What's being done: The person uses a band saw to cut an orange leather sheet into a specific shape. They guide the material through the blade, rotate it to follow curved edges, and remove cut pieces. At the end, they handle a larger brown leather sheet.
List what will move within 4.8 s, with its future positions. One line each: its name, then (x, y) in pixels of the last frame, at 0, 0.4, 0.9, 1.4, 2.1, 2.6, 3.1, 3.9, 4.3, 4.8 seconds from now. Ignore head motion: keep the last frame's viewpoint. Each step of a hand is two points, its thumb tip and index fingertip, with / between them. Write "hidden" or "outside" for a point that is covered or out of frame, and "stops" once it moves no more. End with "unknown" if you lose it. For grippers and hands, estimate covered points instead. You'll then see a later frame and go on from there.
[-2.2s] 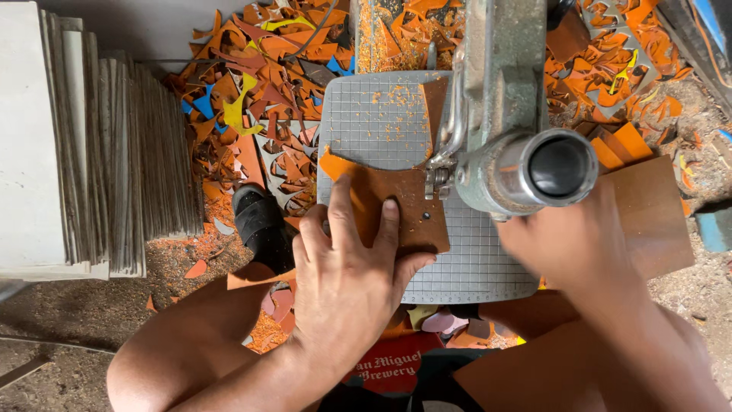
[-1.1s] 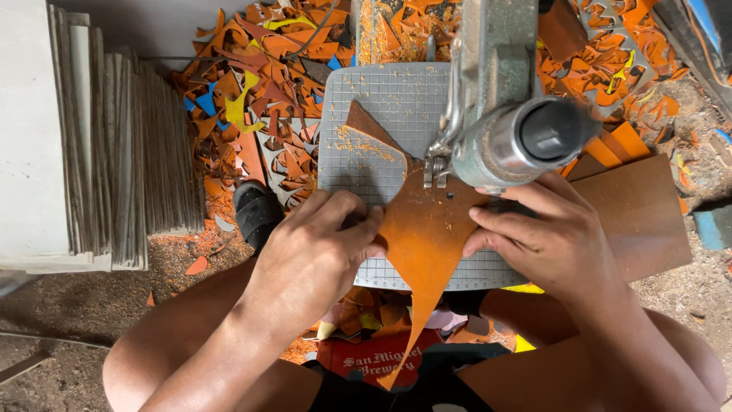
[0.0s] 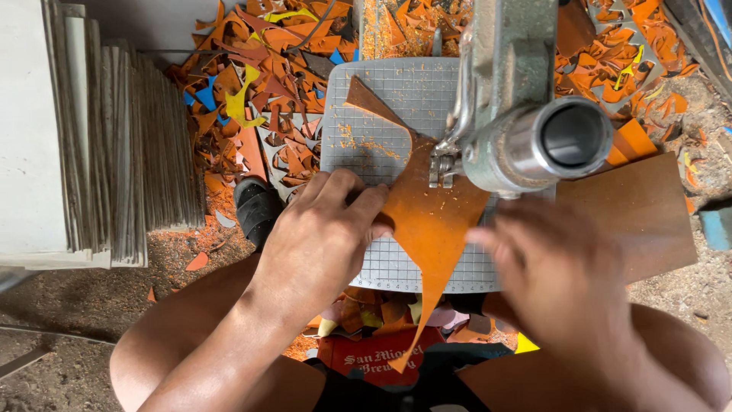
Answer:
small orange leather piece: (435, 217) (433, 210) (436, 203) (433, 191) (426, 164) (413, 150) (408, 136) (396, 142) (395, 150) (409, 166)
left hand: (384, 232)/(383, 192) (385, 228)/(384, 189) (393, 221)/(386, 186) (395, 215)/(387, 177) (404, 209)/(386, 176) (413, 204)/(386, 185) (423, 199)/(386, 187) (372, 227)/(382, 197) (380, 217)/(382, 190) (397, 231)/(391, 168)
right hand: (469, 245)/(491, 228) (419, 278)/(452, 262) (433, 263)/(461, 260) (438, 252)/(462, 245) (453, 233)/(471, 225) (466, 212)/(481, 192) (482, 194)/(479, 180) (496, 169)/(514, 139) (473, 141)/(487, 107) (458, 229)/(472, 191)

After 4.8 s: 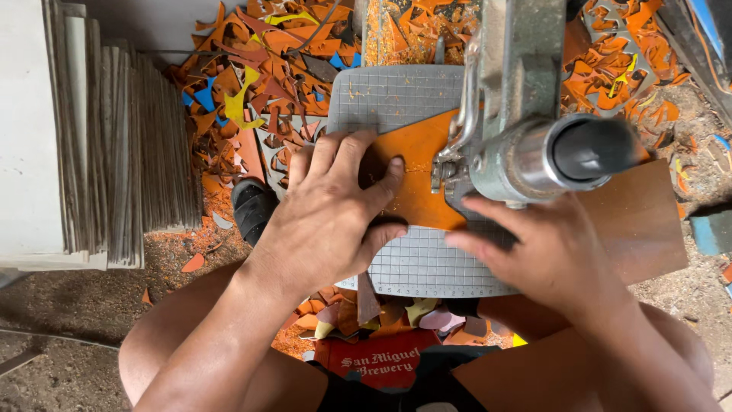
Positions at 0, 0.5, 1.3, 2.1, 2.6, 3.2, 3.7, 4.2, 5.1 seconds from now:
small orange leather piece: (412, 172) (411, 168) (412, 146) (413, 116) (413, 86) (385, 161) (400, 219) (416, 196) (419, 168)
left hand: (400, 236)/(394, 173) (407, 223)/(396, 160) (411, 204)/(390, 145) (412, 180)/(412, 131) (403, 131)/(401, 112) (387, 234)/(353, 197) (364, 232)/(382, 178) (376, 182)/(395, 157) (395, 149)/(415, 112)
right hand: (459, 235)/(473, 197) (454, 230)/(461, 205) (460, 205)/(465, 185) (464, 187)/(478, 166) (469, 174)/(484, 149) (483, 177)/(498, 153) (484, 271)/(474, 241) (495, 228)/(482, 222) (471, 218)/(492, 192)

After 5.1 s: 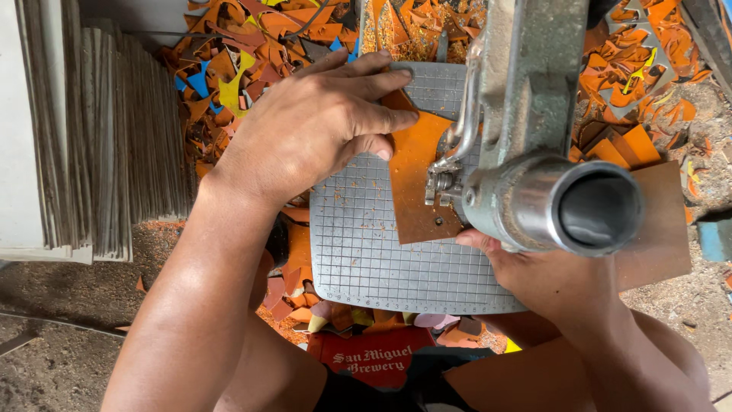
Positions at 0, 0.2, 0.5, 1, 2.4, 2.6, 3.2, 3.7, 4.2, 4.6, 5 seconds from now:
small orange leather piece: (414, 177) (415, 177) (414, 169) (404, 166) (393, 194) (398, 204) (412, 212) (412, 205) (414, 188) (414, 176) (414, 166)
left hand: (389, 156)/(412, 116) (388, 152)/(408, 112) (380, 155)/(398, 112) (367, 172)/(373, 129) (371, 223)/(344, 185) (389, 242)/(353, 216) (403, 303)/(393, 235) (401, 286)/(396, 227) (405, 273)/(398, 213) (414, 262)/(402, 205) (419, 251)/(402, 196)
right hand: (468, 232)/(492, 206) (464, 231)/(490, 202) (474, 224)/(497, 193) (511, 178)/(534, 161) (495, 153)/(493, 126) (471, 216)/(471, 195) (475, 193)/(478, 177) (453, 226)/(457, 195) (458, 216)/(462, 202) (464, 207)/(476, 210) (467, 196)/(472, 189)

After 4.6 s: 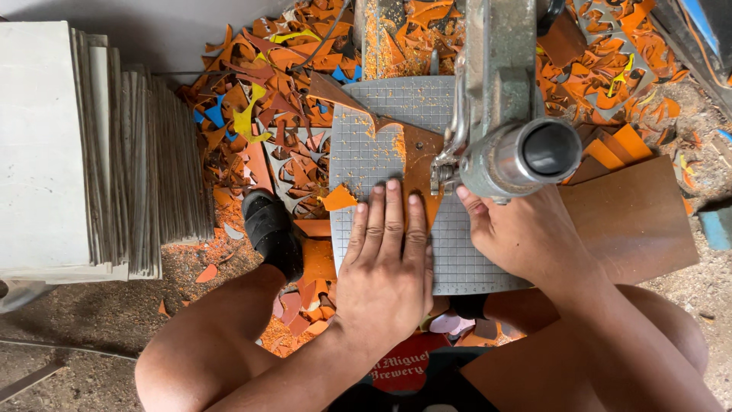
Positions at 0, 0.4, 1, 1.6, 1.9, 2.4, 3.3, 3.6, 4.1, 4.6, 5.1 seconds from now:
small orange leather piece: (419, 172) (418, 163) (421, 144) (420, 197) (419, 190) (418, 174) (416, 171) (413, 169) (409, 164) (401, 168) (399, 179)
left hand: (425, 246)/(410, 196) (428, 237)/(410, 189) (438, 211)/(413, 161) (400, 259)/(402, 215) (402, 227)/(404, 197) (403, 215)/(404, 186) (405, 211)/(407, 182) (415, 212)/(407, 182) (421, 207)/(406, 183) (428, 210)/(412, 186) (432, 217)/(417, 192)
right hand: (465, 195)/(475, 197) (467, 186)/(471, 180) (475, 168)/(454, 120) (472, 199)/(485, 172) (434, 273)/(447, 236) (436, 256)/(447, 220) (452, 242)/(456, 212) (464, 232)/(463, 207) (472, 220)/(474, 207) (491, 199)/(488, 183) (498, 182)/(508, 161)

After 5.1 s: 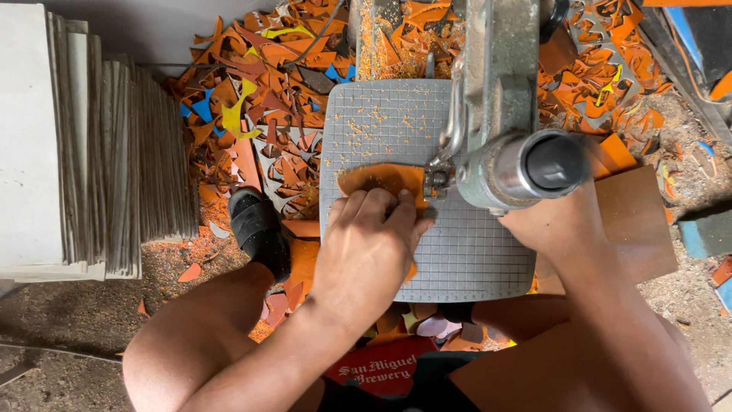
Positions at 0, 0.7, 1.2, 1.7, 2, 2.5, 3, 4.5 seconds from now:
small orange leather piece: (391, 183) (408, 194) (407, 183) (409, 170) (409, 163) (406, 152) (334, 167) hidden
thin orange leather scrap: hidden hidden hidden hidden hidden (442, 224) (506, 241) hidden
left hand: (424, 224)/(410, 197) (405, 230)/(402, 199) (405, 217)/(405, 190) (404, 203)/(406, 174) (405, 196)/(406, 166) (386, 179)/(373, 146) (338, 195)/(306, 145) (400, 289)/(405, 280)
right hand: (490, 188)/(501, 168) (511, 135)/(472, 117) (473, 148)/(477, 128) (483, 122)/(480, 105) (481, 114)/(479, 102) (497, 127)/(485, 97) (567, 220)/(580, 210) (640, 212)/(649, 188)

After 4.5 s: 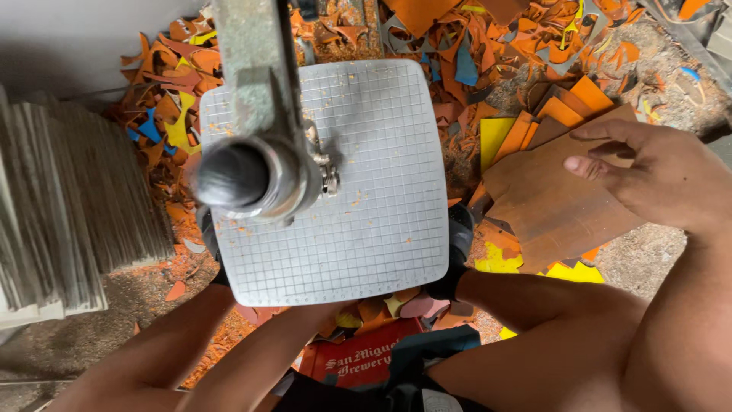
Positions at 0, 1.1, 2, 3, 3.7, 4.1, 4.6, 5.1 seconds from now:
large orange leather sheet: hidden (340, 270) (369, 275) (366, 271) (368, 270) (359, 272) (328, 272) (292, 264)
left hand: (360, 280)/(365, 269) (341, 346)/(321, 289) (417, 359)/(398, 311) (410, 359)/(393, 309) (425, 353)/(400, 311) (404, 365)/(393, 315) (355, 377)/(355, 325) (279, 361)/(286, 308)
right hand: (570, 167)/(583, 138) (420, 262)/(420, 217) (421, 259)/(391, 186) (414, 248)/(387, 178) (422, 245)/(391, 181) (415, 252)/(387, 187) (385, 266)/(378, 202) (347, 273)/(366, 212)

